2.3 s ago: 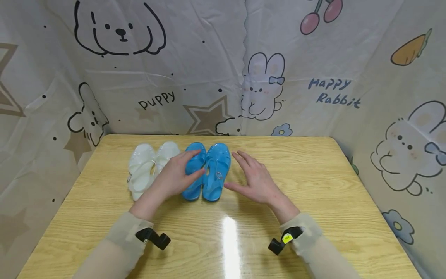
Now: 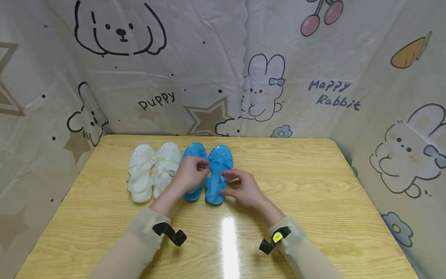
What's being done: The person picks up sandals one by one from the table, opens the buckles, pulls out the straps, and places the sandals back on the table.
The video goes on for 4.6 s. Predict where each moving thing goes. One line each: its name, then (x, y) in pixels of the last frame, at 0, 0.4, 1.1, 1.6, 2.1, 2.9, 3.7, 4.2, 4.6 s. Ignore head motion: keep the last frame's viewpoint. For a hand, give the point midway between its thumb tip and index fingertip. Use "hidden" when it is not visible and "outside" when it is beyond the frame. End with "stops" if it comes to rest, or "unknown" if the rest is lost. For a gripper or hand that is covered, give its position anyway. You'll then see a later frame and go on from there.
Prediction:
blue jelly sandal: (218, 174) (224, 178) (229, 185) stops
left hand: (210, 165) (217, 170) (219, 179) (219, 180) (231, 178) (237, 194) stops
right hand: (221, 181) (229, 184) (235, 193) (236, 195) (237, 194) (239, 198) (242, 193) stops

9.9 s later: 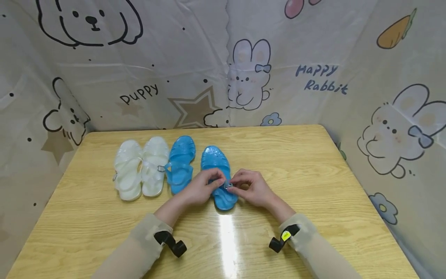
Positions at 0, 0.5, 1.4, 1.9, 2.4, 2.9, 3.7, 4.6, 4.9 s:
left hand: (224, 179) (221, 180) (221, 182) (221, 181) (222, 179) (222, 181) (219, 176) (214, 184) (214, 185)

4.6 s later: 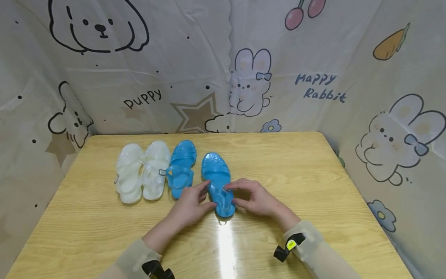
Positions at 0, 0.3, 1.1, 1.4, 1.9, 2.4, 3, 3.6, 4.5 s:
blue jelly sandal: (219, 184) (219, 185) (227, 179) (231, 177) (242, 173) (253, 171) (264, 167) (270, 167) (269, 166)
left hand: (214, 188) (215, 189) (222, 184) (227, 182) (238, 178) (249, 175) (261, 172) (260, 169) (213, 167)
right hand: (228, 192) (227, 192) (235, 186) (239, 184) (249, 181) (261, 177) (273, 173) (276, 171) (232, 172)

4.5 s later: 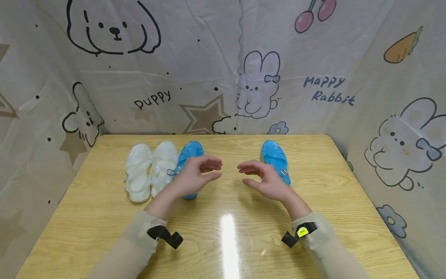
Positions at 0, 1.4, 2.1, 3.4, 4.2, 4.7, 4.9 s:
blue jelly sandal: (190, 169) (189, 169) (197, 172) (220, 181) stops
left hand: (221, 167) (181, 167) (189, 169) (210, 179) (214, 185) (211, 184) (210, 185)
right hand: (239, 173) (197, 177) (206, 181) (232, 191) (211, 185) stops

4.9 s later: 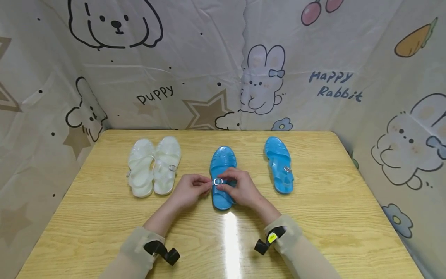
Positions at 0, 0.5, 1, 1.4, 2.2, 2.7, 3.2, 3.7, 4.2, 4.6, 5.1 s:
left hand: (212, 182) (214, 181) (215, 180) (216, 181) (214, 180) (214, 181) (221, 180) stops

